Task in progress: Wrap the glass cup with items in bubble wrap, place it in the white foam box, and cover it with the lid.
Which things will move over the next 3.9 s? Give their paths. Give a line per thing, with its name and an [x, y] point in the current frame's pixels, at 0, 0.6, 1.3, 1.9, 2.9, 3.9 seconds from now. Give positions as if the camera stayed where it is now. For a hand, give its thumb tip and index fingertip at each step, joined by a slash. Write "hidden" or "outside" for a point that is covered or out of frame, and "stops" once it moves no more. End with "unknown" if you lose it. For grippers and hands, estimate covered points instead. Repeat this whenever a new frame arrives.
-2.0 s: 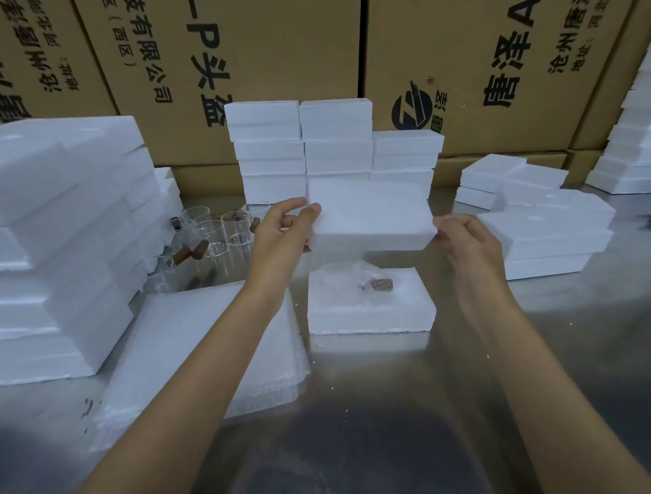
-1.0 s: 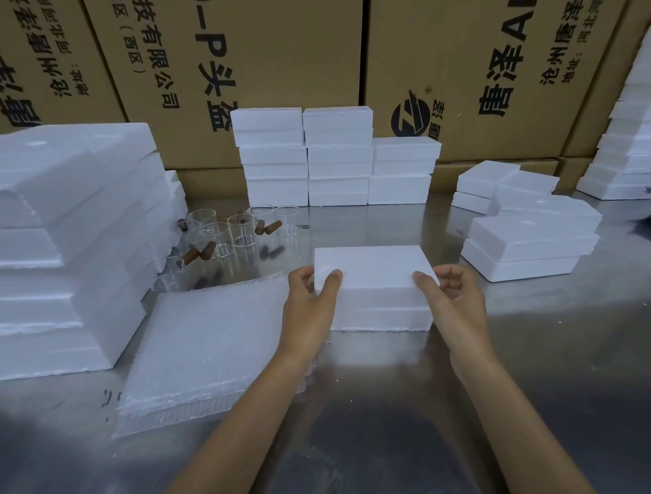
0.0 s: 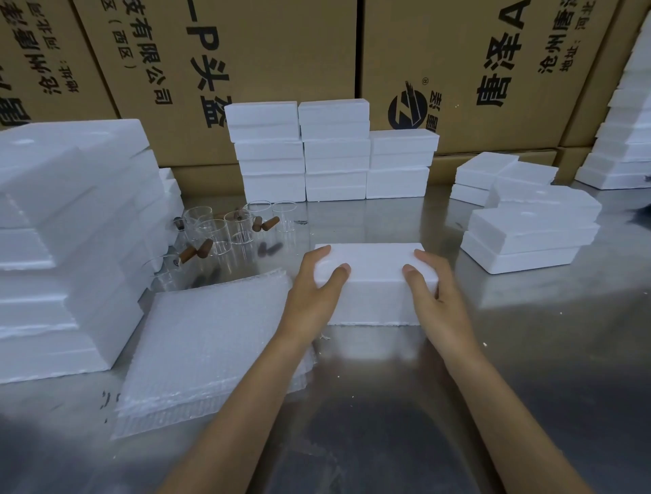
white foam box lid: [374, 270] [376, 272] [548, 275] [544, 254] [525, 259] [525, 259]
white foam box base: [374, 313] [378, 314] [545, 318] [549, 287] [523, 290] [523, 290]
white foam box lid: [262, 113] [262, 113] [262, 113] [262, 113] [262, 113] [241, 103]
white foam box base: [264, 132] [264, 132] [264, 132] [264, 132] [264, 132] [249, 125]
left hand: [343, 259]/[333, 243] [351, 262]/[340, 246] [512, 274]/[496, 264] [496, 235]/[487, 231] [274, 169]/[262, 157] [219, 129]/[221, 121]
right hand: [409, 265]/[413, 249] [418, 268]/[419, 251] [538, 277]/[531, 269] [516, 252]/[518, 243] [333, 191]/[340, 176] [274, 132]/[276, 123]

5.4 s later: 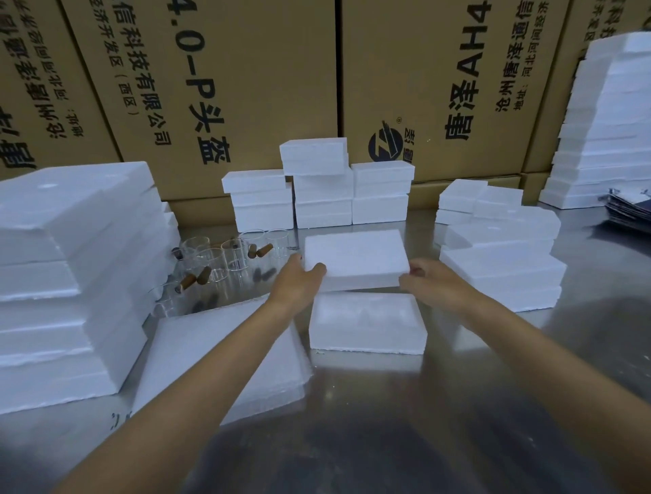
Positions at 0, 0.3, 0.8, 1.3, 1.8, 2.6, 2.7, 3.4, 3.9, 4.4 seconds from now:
white foam box lid: [356, 258] [352, 271] [358, 270] stops
glass cup with wooden handle: [217, 283] [217, 283] [217, 283] [216, 273] [288, 266] [308, 281] [311, 278] [334, 264] [306, 275] [299, 280]
bubble wrap pouch: [219, 356] [219, 356] [235, 359] [236, 370] [231, 362] [252, 272] [270, 266] [324, 280] [322, 307] [319, 321]
left hand: [321, 261]/[309, 254] [328, 273]/[314, 266] [239, 300]/[247, 304] [245, 296]/[253, 299] [287, 338]/[268, 333] [287, 285]/[303, 280] [303, 296]/[320, 292] [266, 272]/[262, 242] [283, 285]/[290, 262] [291, 287]/[292, 269]
right hand: [401, 278]/[404, 285] [391, 265]/[396, 280] [228, 257]/[230, 269] [207, 273]/[203, 277] [290, 289]/[276, 291] [318, 304]/[304, 310] [319, 303]/[307, 308] [325, 295]/[312, 286] [325, 322]/[321, 325] [328, 355]/[316, 341]

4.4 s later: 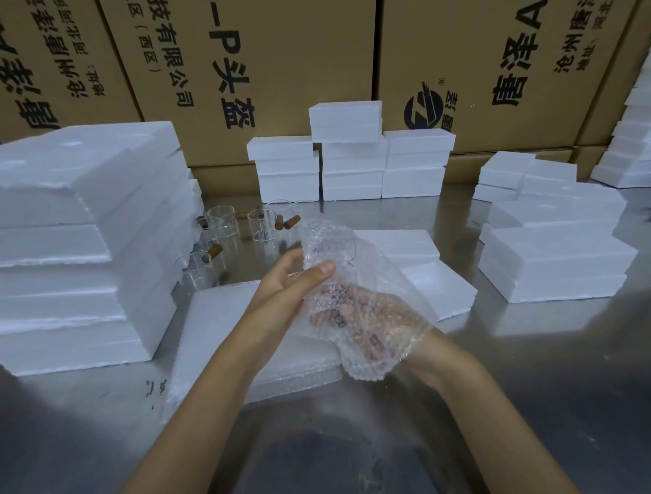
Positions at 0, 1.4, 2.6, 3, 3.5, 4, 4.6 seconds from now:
white foam box base: [435, 290] [435, 290] [435, 290] [435, 290] [416, 299] stops
glass cup with wooden handle: [330, 255] [375, 325] [376, 330] [375, 328] [377, 295] [389, 274] [383, 272]
bubble wrap pouch: [358, 300] [386, 305] [378, 328] [381, 325] [385, 295] [396, 273] [387, 271]
left hand: [333, 262]/[329, 243] [388, 354]/[378, 294] [365, 320]/[371, 332] [388, 330]/[365, 335] [397, 313]/[369, 276] [397, 278]/[382, 251] [343, 237]/[362, 250]
right hand: [365, 335]/[351, 320] [418, 306]/[417, 311] [395, 305]/[381, 324] [411, 282]/[390, 295] [437, 285]/[437, 279] [437, 283]/[442, 266] [458, 230]/[437, 246]

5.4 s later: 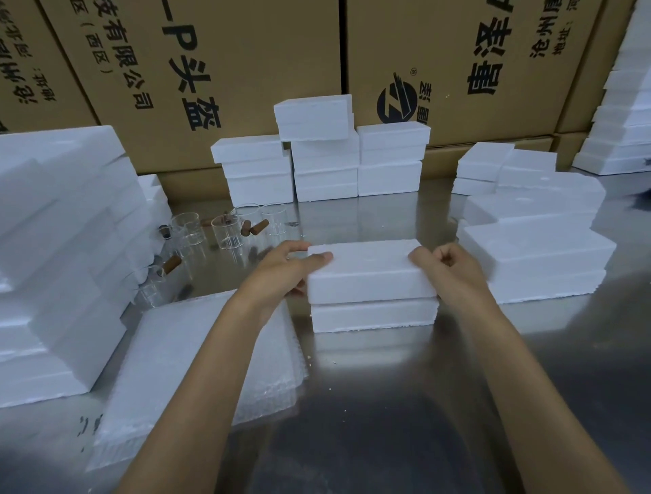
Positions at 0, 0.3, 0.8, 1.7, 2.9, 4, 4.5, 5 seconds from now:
white foam box lid: [368, 270] [367, 270] [405, 299] [531, 267] [541, 251] stops
white foam box base: [373, 315] [373, 313] [417, 355] [541, 312] [538, 291] stops
white foam box lid: [313, 108] [313, 108] [313, 108] [313, 108] [313, 108] [313, 103] [322, 173] [359, 243]
white foam box base: [315, 130] [315, 130] [315, 130] [315, 130] [315, 130] [315, 126] [327, 207] [355, 291]
left hand: [333, 255]/[317, 247] [330, 260]/[318, 249] [370, 294]/[356, 286] [507, 252]/[497, 251] [361, 246]/[355, 228] [278, 135]/[279, 125] [270, 203]/[275, 194] [298, 241]/[288, 278]
right hand: [414, 252]/[433, 264] [411, 253]/[421, 261] [467, 280]/[469, 278] [614, 252]/[610, 258] [349, 292]/[354, 267] [340, 125]/[344, 112] [364, 195]/[370, 175] [405, 257]/[398, 237]

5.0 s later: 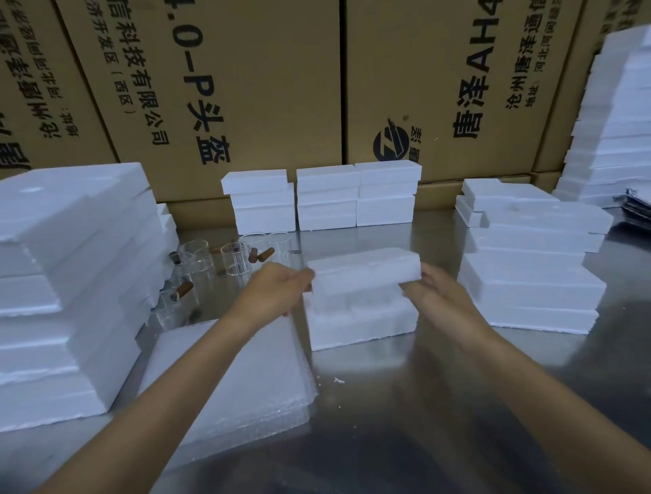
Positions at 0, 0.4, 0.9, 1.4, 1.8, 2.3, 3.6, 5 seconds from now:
white foam box lid: [364, 271] [346, 267] stops
glass cup with wooden handle: [279, 247] [279, 247] [279, 247] [275, 248] [275, 243] [313, 294] [280, 330] [302, 295]
bubble wrap pouch: [234, 377] [234, 377] [235, 382] [258, 392] [258, 391] [241, 367] [263, 343] [364, 311]
left hand: [309, 269]/[299, 303] [307, 282]/[297, 292] [268, 307]/[279, 308] [274, 312]/[277, 310] [275, 312]/[278, 311] [273, 332]/[273, 336] [269, 303]/[274, 303] [259, 297]/[279, 278]
right hand: [406, 284]/[399, 266] [376, 276]/[378, 286] [306, 257]/[306, 242] [265, 251]/[264, 257] [274, 247]/[278, 241] [325, 318]/[326, 319] [311, 343]/[297, 339] [322, 330]/[309, 319]

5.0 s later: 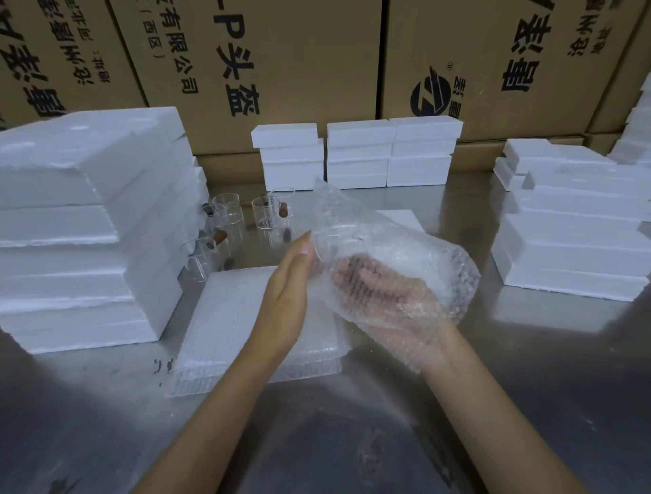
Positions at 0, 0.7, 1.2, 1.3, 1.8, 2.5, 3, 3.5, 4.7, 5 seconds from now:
white foam box base: [422, 260] [422, 260] [422, 260] [422, 260] [422, 260] [422, 260] [422, 260] [422, 260] [419, 273] [411, 272]
glass cup with wooden handle: [339, 244] [299, 251] [297, 257] [306, 258] [372, 303] [366, 306] [386, 312] [372, 313] [378, 256] [374, 256]
bubble wrap pouch: [392, 270] [344, 269] [333, 243] [341, 246] [388, 284] [368, 299] [393, 307] [375, 311] [384, 254] [380, 255]
left hand: [301, 239]/[318, 225] [331, 266]/[310, 237] [308, 234]/[319, 227] [322, 243]/[331, 235] [400, 324]/[366, 282] [355, 287]/[360, 279] [390, 312]/[373, 313] [382, 317]/[383, 292] [383, 261]/[379, 228] [355, 214]/[338, 194]
right hand: [359, 278]/[345, 268] [369, 272]/[362, 266] [347, 275]/[349, 249] [358, 266]/[352, 259] [404, 257]/[407, 253] [374, 275]/[388, 304] [420, 249]/[400, 296] [391, 272]/[383, 303] [421, 273]/[422, 276] [430, 259]/[432, 268]

